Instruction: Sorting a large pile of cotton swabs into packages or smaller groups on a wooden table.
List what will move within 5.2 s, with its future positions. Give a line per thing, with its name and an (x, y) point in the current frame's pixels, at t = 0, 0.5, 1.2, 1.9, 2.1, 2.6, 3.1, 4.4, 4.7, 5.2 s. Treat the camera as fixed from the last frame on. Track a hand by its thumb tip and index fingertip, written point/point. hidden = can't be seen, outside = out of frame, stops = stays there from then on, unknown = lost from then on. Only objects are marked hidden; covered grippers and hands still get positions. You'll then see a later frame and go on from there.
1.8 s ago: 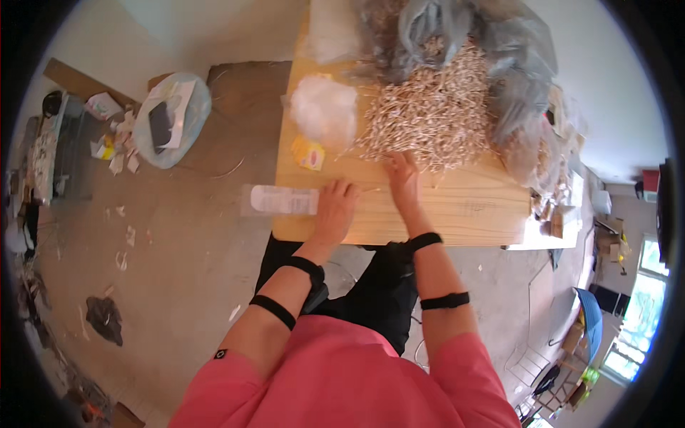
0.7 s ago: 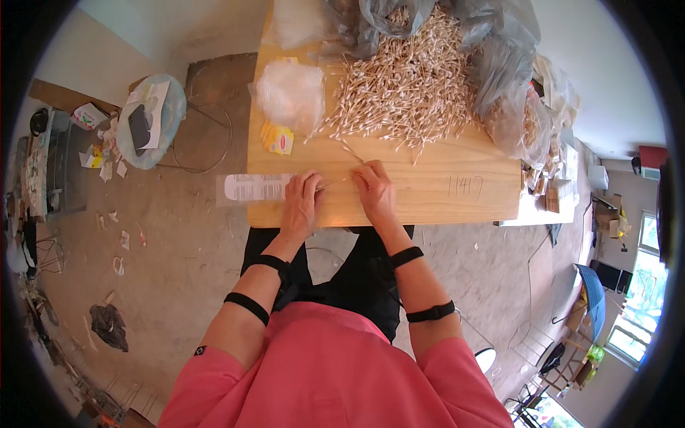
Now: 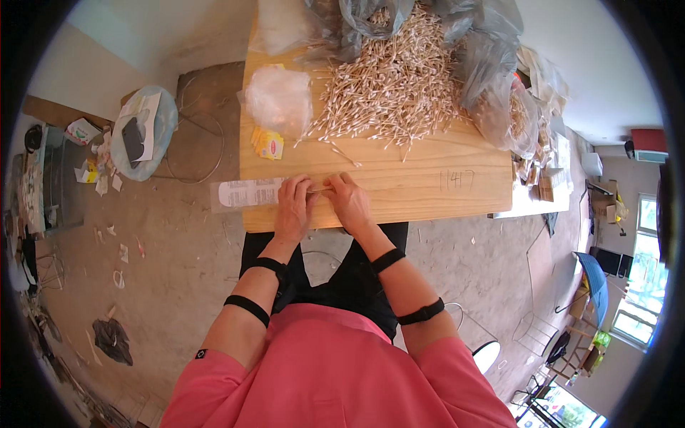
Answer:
right hand: (327, 191)/(332, 186) (331, 187)/(333, 186) (439, 146)/(441, 145) (375, 173)/(378, 171) (359, 174)/(363, 170) (461, 150)/(458, 154) (377, 162)/(382, 160) (386, 129)/(397, 132) (345, 147)/(350, 150) (342, 168)/(344, 166)

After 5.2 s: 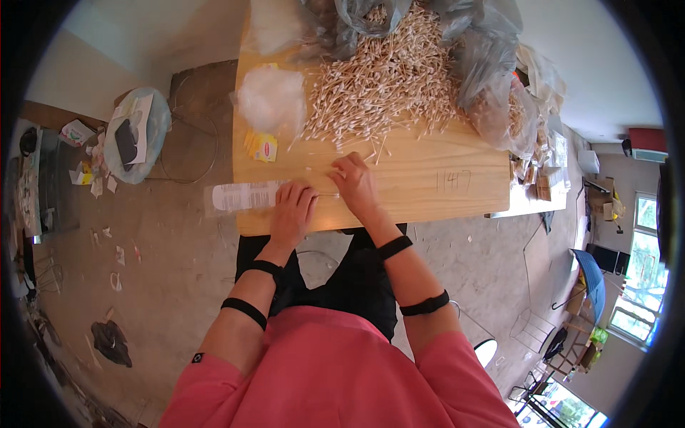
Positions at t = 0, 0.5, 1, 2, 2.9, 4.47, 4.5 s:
left hand: (315, 200)/(313, 193) (315, 200)/(314, 184) (317, 201)/(317, 183) (317, 200)/(316, 183) (317, 199)/(316, 174) (316, 202)/(323, 183) (316, 202)/(323, 183)
right hand: (335, 170)/(338, 168) (356, 164)/(358, 162) (332, 162)/(335, 159) (340, 161)/(345, 160) (334, 173)/(338, 171) (344, 165)/(347, 164) (345, 166)/(347, 165)

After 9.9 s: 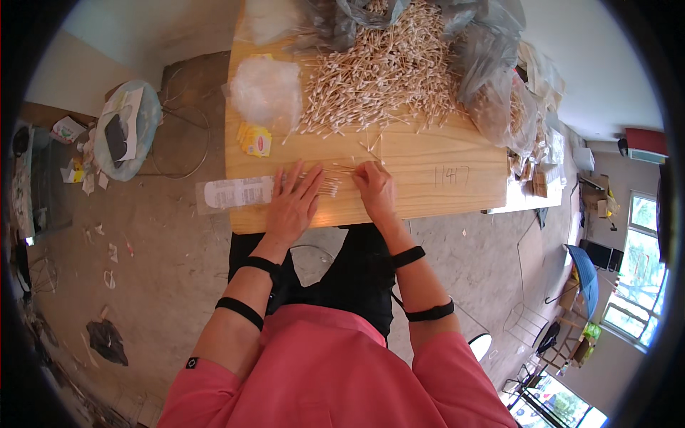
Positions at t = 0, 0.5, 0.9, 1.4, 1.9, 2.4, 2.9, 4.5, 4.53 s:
left hand: (316, 198)/(323, 172) (315, 198)/(322, 173) (314, 199)/(321, 174) (313, 199)/(321, 175) (313, 197)/(316, 167) (315, 198)/(324, 164) (316, 200)/(324, 167) (309, 167)/(305, 142) (308, 167)/(305, 142)
right hand: (355, 175)/(361, 171) (361, 164)/(362, 161) (343, 174)/(344, 172) (373, 151)/(377, 151) (343, 174)/(345, 170) (345, 178)/(348, 173) (344, 173)/(346, 171) (341, 169)/(339, 155) (346, 170)/(343, 156)

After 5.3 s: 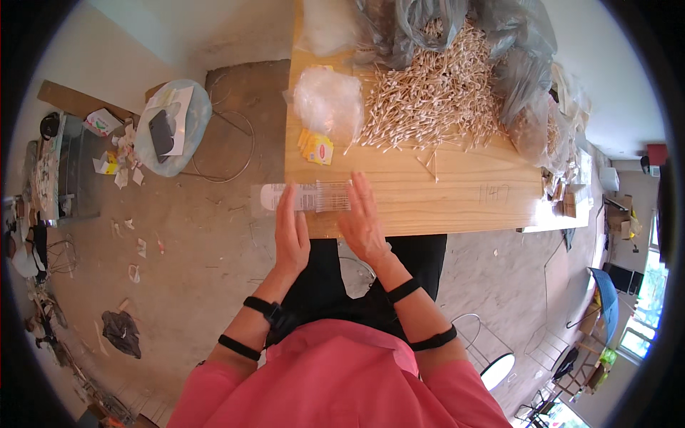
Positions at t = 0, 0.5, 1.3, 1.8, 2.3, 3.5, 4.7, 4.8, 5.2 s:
left hand: (306, 215)/(295, 187) (340, 234)/(325, 192) (304, 196)/(300, 182) (311, 181)/(310, 177) (313, 178)/(308, 174) (236, 254)/(235, 253) (265, 288)/(263, 286) (261, 288)/(257, 291) (269, 283)/(262, 290)
right hand: (347, 207)/(353, 180) (331, 205)/(339, 176) (329, 208)/(337, 177) (326, 211)/(336, 178) (327, 210)/(337, 178) (332, 164)/(332, 166) (458, 197)/(458, 196) (429, 198)/(430, 196) (424, 166)/(427, 165)

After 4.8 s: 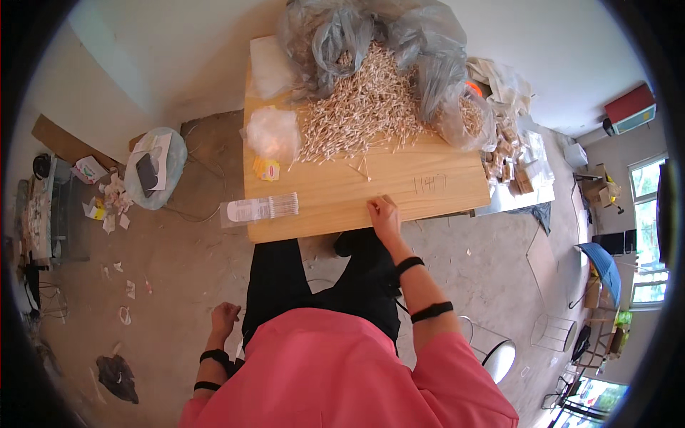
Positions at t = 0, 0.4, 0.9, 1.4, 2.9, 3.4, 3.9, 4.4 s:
left hand: (238, 308)/(235, 311) (243, 300)/(239, 308) (265, 241)/(261, 225) (278, 205)/(285, 186) (292, 237)/(282, 199) (294, 236)/(282, 199) (262, 220)/(254, 217) (257, 218)/(251, 219)
right hand: (370, 202)/(372, 201) (362, 177)/(365, 176) (294, 186)/(297, 185) (309, 187)/(298, 180) (289, 221)/(287, 196) unknown

